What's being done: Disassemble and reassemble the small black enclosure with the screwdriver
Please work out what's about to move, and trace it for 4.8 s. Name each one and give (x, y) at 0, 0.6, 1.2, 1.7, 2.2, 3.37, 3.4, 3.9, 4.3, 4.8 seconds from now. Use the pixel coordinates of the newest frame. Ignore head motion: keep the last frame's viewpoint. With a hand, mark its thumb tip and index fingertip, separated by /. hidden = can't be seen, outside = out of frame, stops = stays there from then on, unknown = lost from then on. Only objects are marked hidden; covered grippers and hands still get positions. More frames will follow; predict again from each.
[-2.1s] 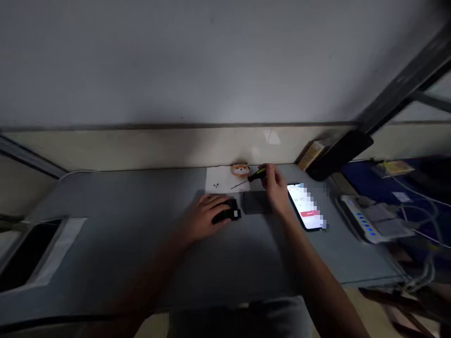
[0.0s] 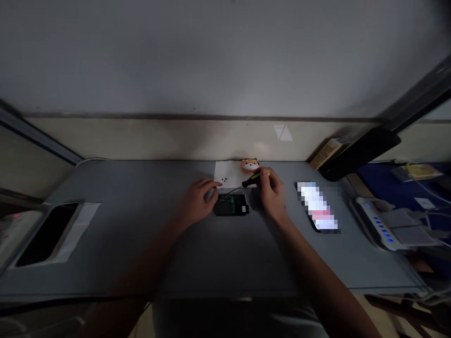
black and yellow screwdriver: (248, 183) (244, 184) (243, 185) (238, 187) (222, 180) (234, 177) (233, 178) (233, 181) (233, 184) (237, 182)
left hand: (216, 190)/(222, 186) (213, 197)/(224, 197) (214, 197)/(225, 197) (214, 198)/(224, 198) (216, 198)/(224, 199) (213, 198)/(223, 198) (213, 198)/(223, 198) (217, 196)/(223, 198) stops
right hand: (261, 167)/(251, 174) (255, 171)/(247, 178) (255, 171)/(247, 179) (243, 177)/(240, 181) (215, 167)/(224, 176) (243, 160)/(232, 165) (243, 159)/(231, 164) (239, 163)/(235, 171) (244, 164)/(235, 173) (236, 165)/(232, 173)

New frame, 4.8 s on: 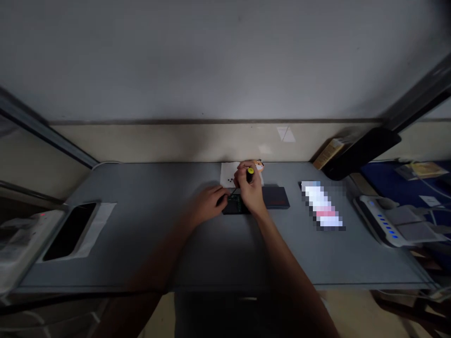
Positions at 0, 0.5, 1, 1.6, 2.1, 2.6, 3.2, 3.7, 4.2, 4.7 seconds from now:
black and yellow screwdriver: (244, 181) (242, 178) (251, 180) (282, 197) (261, 205) (269, 180) (254, 180) (260, 180) (267, 181) (262, 185)
black enclosure base with circuit board: (235, 206) (237, 205) (238, 205) (235, 203) (234, 203) (243, 207) (245, 206) (248, 203) (245, 196) (244, 196)
black enclosure cover: (275, 197) (275, 197) (275, 197) (269, 197) (248, 203) (247, 202) (248, 202) (249, 197) (246, 190) (244, 189)
left hand: (224, 197)/(230, 198) (224, 197)/(230, 198) (230, 202)/(230, 200) (226, 215)/(232, 185) (230, 216)/(236, 188) (236, 216)/(239, 198) (237, 216)/(238, 198) (234, 203)/(235, 198) (230, 187)/(228, 203) (229, 195)/(234, 189)
right hand: (244, 165)/(239, 173) (249, 163)/(239, 169) (245, 167)/(246, 169) (272, 204)/(269, 190) (255, 215)/(249, 196) (289, 159)/(272, 175) (258, 172)/(255, 180) (267, 171)/(261, 179) (280, 166)/(270, 178) (272, 169)/(264, 182)

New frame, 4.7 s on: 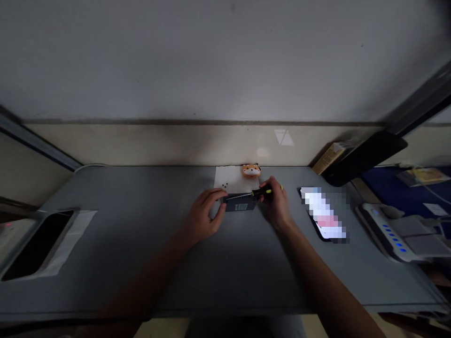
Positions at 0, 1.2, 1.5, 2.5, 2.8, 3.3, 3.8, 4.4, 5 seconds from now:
black and yellow screwdriver: (259, 192) (255, 186) (275, 186) (278, 190) (278, 191) (281, 190) (255, 186) (257, 186) (271, 182)
black enclosure base with circuit board: (240, 204) (238, 204) (239, 207) (246, 207) (245, 207) (247, 207) (253, 211) (249, 212) (245, 209)
black enclosure cover: (240, 196) (238, 197) (239, 199) (247, 200) (248, 201) (249, 201) (254, 202) (251, 201) (246, 218)
left hand: (222, 203)/(228, 196) (219, 202)/(223, 203) (220, 203)/(227, 203) (244, 202)/(247, 204) (244, 203)/(248, 204) (243, 204)/(251, 204) (251, 217)/(266, 210) (237, 215)/(251, 208) (233, 200)/(236, 198)
right hand: (269, 174)/(261, 188) (263, 176)/(255, 184) (289, 169)/(279, 182) (290, 173)/(284, 186) (291, 173)/(285, 186) (292, 174)/(287, 185) (260, 182)/(257, 186) (262, 179)/(256, 185) (280, 173)/(272, 179)

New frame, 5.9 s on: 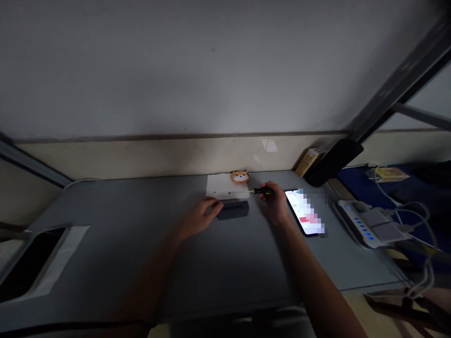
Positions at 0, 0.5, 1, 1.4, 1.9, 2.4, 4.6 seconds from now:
black and yellow screwdriver: (259, 191) (252, 196) (250, 196) (245, 192) (238, 195) (238, 194) hidden
left hand: (222, 204)/(223, 211) (210, 198)/(215, 200) (212, 204)/(220, 207) (212, 208)/(223, 209) (214, 205)/(224, 205) (229, 217)/(244, 215) (220, 202)/(230, 194)
right hand: (267, 182)/(265, 188) (257, 185)/(255, 192) (255, 185)/(254, 195) (248, 184)/(247, 191) (240, 190)/(239, 193) (240, 191)/(238, 193) unknown

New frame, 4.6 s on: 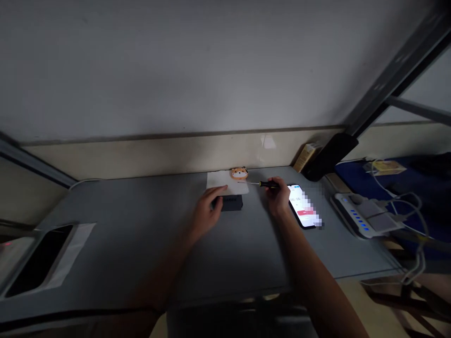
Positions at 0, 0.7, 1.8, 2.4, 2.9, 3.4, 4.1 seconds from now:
black and yellow screwdriver: hidden (265, 185) (262, 209) (244, 214) (253, 204) (260, 199) (264, 195)
left hand: (219, 197)/(229, 190) (217, 197)/(222, 194) (224, 201)/(226, 199) (218, 199)/(228, 194) (231, 210)/(227, 214) (221, 195)/(221, 199) (227, 207)/(224, 200)

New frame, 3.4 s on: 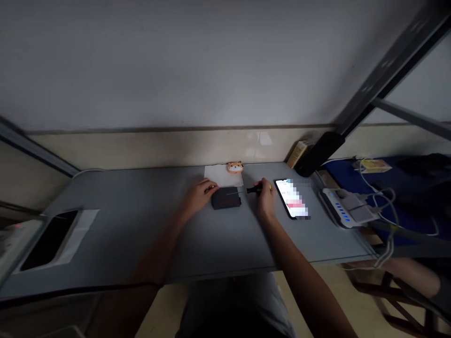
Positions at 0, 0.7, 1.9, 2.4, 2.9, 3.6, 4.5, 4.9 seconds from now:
black and yellow screwdriver: (252, 190) (257, 186) (247, 198) (240, 207) (247, 201) (262, 187) stops
black enclosure base with circuit board: (226, 199) (227, 197) (215, 207) (217, 208) (219, 205) (214, 208) stops
black enclosure cover: (226, 197) (227, 195) (216, 206) (217, 207) (219, 204) (215, 206) stops
left hand: (217, 185)/(217, 189) (222, 197)/(220, 190) (215, 193)/(221, 192) (219, 197)/(224, 199) (227, 212)/(230, 209) (214, 180)/(214, 182) (207, 187)/(209, 190) (207, 184)/(208, 187)
right hand: (264, 174)/(256, 184) (270, 176)/(261, 183) (252, 184)/(249, 196) (241, 192)/(241, 207) (254, 185)/(250, 198) (272, 178)/(267, 182) stops

